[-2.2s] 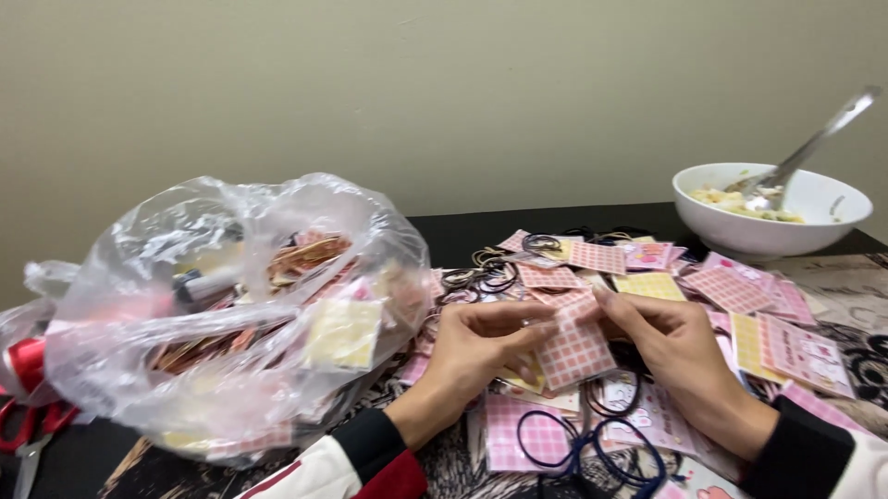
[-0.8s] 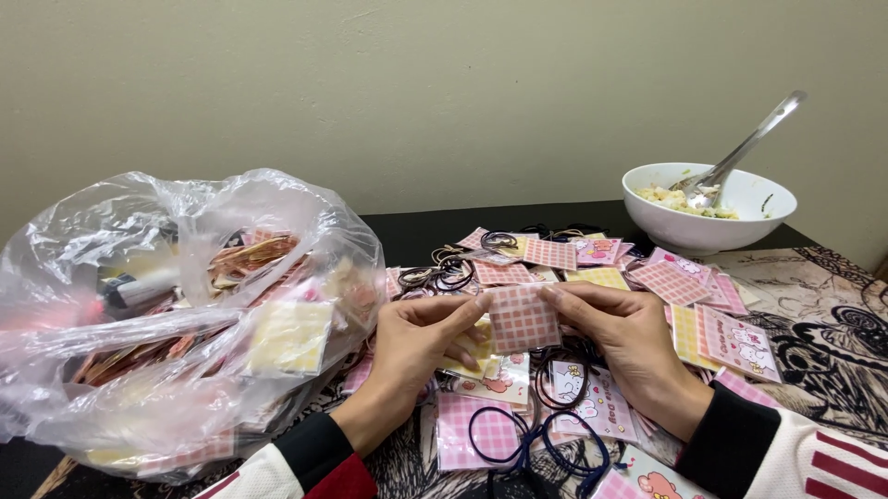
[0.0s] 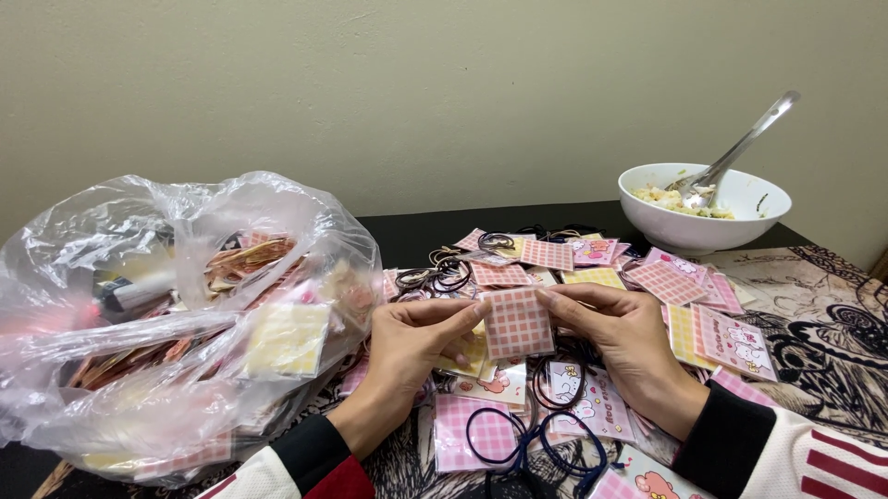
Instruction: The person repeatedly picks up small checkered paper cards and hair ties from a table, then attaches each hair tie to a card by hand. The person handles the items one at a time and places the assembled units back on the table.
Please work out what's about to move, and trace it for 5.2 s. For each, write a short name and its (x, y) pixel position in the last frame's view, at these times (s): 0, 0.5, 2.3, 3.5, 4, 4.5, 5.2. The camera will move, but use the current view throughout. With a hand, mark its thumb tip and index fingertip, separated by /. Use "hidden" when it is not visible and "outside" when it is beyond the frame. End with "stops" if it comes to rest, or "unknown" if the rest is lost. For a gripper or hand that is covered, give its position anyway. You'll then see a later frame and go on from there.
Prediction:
salmon checkered card packet: (518, 323) (518, 322) (460, 269) hidden hidden hidden hidden
pink checkered card packet: (473, 432) (473, 432) (473, 432) (473, 432) (473, 432) (462, 391) (507, 319)
left hand: (484, 309)/(483, 305) (482, 311)/(482, 304) (477, 288)/(491, 296) (477, 300)/(495, 308) (442, 291)/(463, 275) (432, 292)/(467, 289) (495, 308)/(502, 298)
right hand: (549, 300)/(541, 290) (549, 300)/(552, 277) (506, 298)/(496, 252) (580, 363)/(562, 346) (581, 359)/(562, 341) (490, 416)/(480, 399) (548, 311)/(533, 305)

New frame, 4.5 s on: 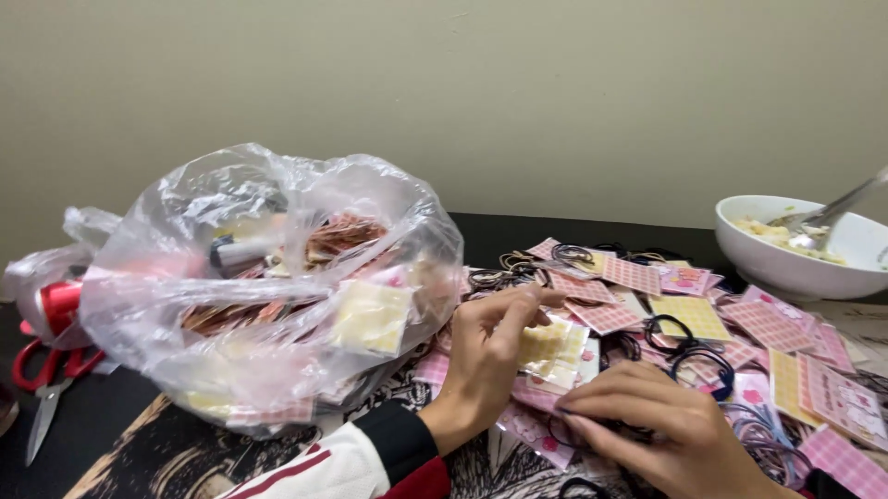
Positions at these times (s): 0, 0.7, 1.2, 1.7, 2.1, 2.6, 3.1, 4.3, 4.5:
pink checkered card packet: (541, 399) (592, 334) (606, 314) (594, 348) (584, 348) (579, 339) (581, 342) (574, 354) (584, 363)
yellow checkered card packet: (551, 348) (559, 366) (569, 362) (543, 363) (545, 380) hidden hidden (546, 382) (547, 378)
left hand: (533, 294)/(563, 297) (594, 321)/(597, 312) (592, 316)/(600, 308) (597, 351)/(582, 272) (592, 342)/(577, 299) (587, 330)/(582, 292) (593, 351)/(580, 291) (598, 343)/(594, 328) (604, 348)/(601, 345)
right hand: (574, 430)/(567, 411) (642, 334)/(622, 325) (645, 333)/(619, 317) (634, 346)/(619, 319) (624, 351)/(612, 322) (623, 359)/(612, 320) (622, 358)/(614, 318) (592, 385)/(593, 323) (595, 381)/(592, 321)

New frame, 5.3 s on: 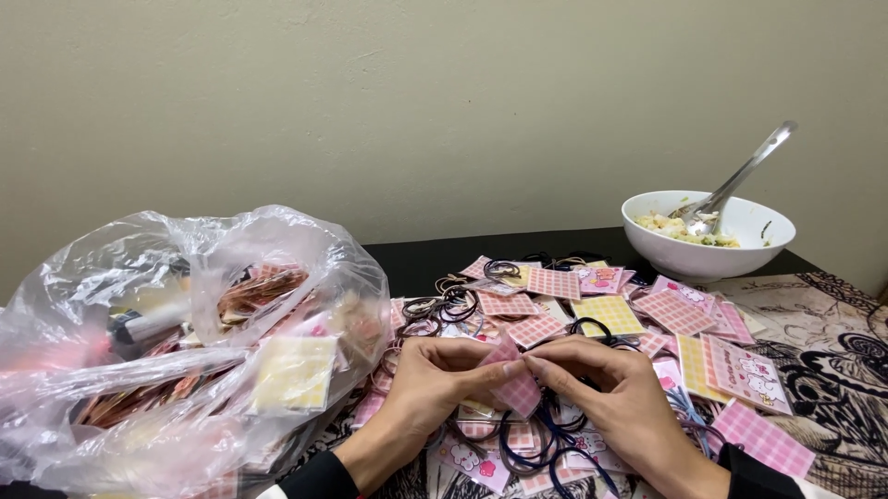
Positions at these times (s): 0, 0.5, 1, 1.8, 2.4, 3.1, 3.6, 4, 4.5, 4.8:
pink checkered card packet: (512, 377) (516, 377) (514, 379) (520, 376) (522, 378) (525, 381) stops
right hand: (537, 369)/(522, 360) (531, 374)/(521, 367) (533, 373)/(521, 366) (537, 372)/(524, 358) (537, 371)/(524, 355) (537, 363)/(530, 357) (543, 354)/(538, 355) (547, 354)/(541, 356) (551, 351)/(546, 353) (555, 348)/(547, 351)

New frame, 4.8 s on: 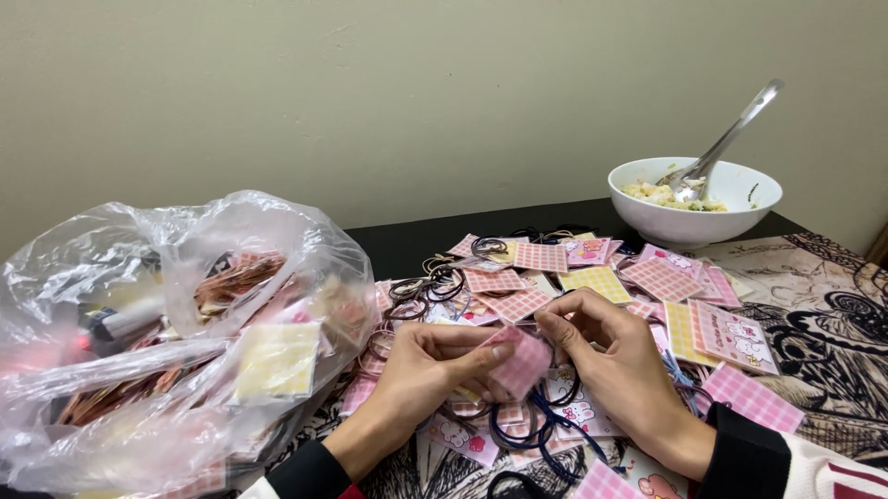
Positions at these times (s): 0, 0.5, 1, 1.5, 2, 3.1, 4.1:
pink checkered card packet: (516, 362) (486, 328) (478, 341) (461, 332) (465, 325) (474, 332) (454, 330)
navy hair tie: (519, 421) (519, 421) (519, 421) (521, 421) (500, 434) (507, 329) (497, 319)
yellow checkered card packet: (470, 392) (480, 375) stops
left hand: (509, 354)/(516, 335) (487, 332)/(480, 295) (494, 334)/(498, 354) (481, 325)/(486, 330) (483, 319)/(493, 322) (493, 330)/(501, 321) (480, 318)/(485, 311)
right hand: (542, 325)/(535, 328) (551, 309)/(539, 313) (540, 317)/(529, 327) (529, 417)/(550, 406) (508, 411)/(498, 400) (510, 324)/(507, 313) (522, 297)/(488, 308)

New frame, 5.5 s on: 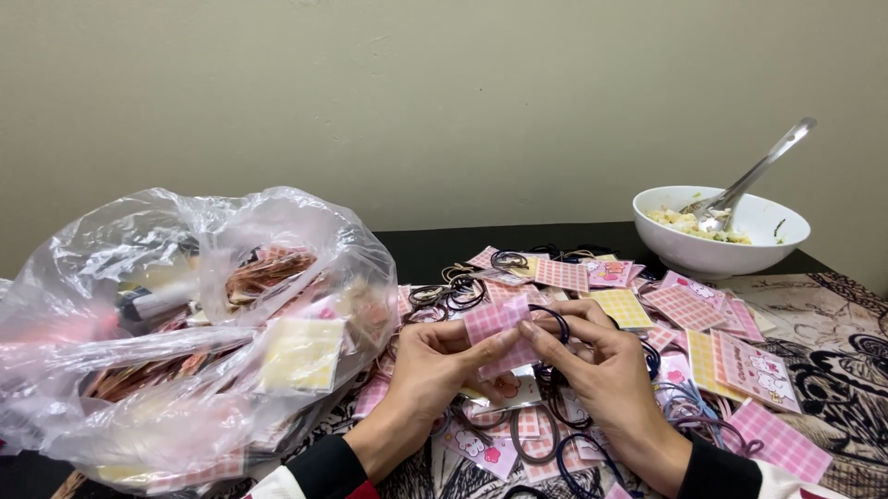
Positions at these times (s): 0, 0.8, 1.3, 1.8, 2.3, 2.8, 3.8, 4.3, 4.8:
pink checkered card packet: (501, 334) (505, 337) (503, 329) (513, 322) (522, 330) (522, 332) (538, 365) (537, 356) (545, 349)
yellow checkered card packet: (502, 388) (503, 388) (502, 385) (505, 384) (503, 389) (500, 389) (488, 387) (484, 384) (495, 376)
left hand: (512, 340)/(517, 326) (512, 343)/(519, 328) (510, 336)/(520, 328) (506, 330)/(510, 319) (511, 337)/(517, 323) (512, 338)/(517, 330) (520, 346)/(524, 333) (515, 346)/(519, 326) (513, 355)/(512, 306)
right hand: (532, 336)/(520, 317) (522, 343)/(515, 358) (521, 348)/(511, 349) (526, 340)/(514, 330) (518, 349)/(504, 350) (519, 355)/(501, 340) (553, 340)/(540, 339) (571, 324)/(553, 318) (574, 323)/(559, 315)

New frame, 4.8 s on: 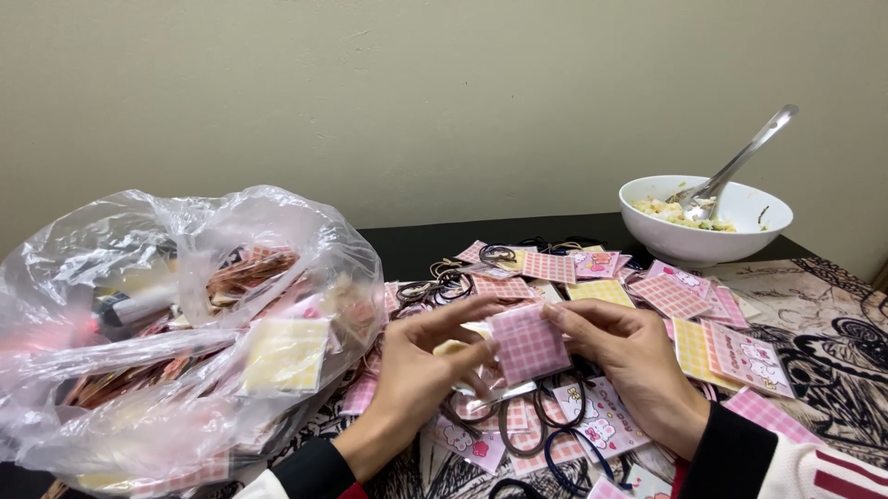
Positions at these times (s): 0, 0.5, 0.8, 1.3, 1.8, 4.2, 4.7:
pink checkered card packet: (529, 342) (534, 337) (536, 339) (534, 340) (529, 339) (322, 290) hidden
left hand: (496, 350)/(495, 301) (485, 317)/(491, 325) (490, 320)/(498, 331) (500, 333)/(502, 332) (501, 332)/(504, 328) (487, 334)/(499, 355) unknown
right hand: (557, 315)/(542, 308) (563, 311)/(552, 301) (560, 313)/(552, 301) (558, 315)/(550, 302) (556, 318)/(550, 305) (392, 356)/(334, 266) (221, 309)/(234, 279)

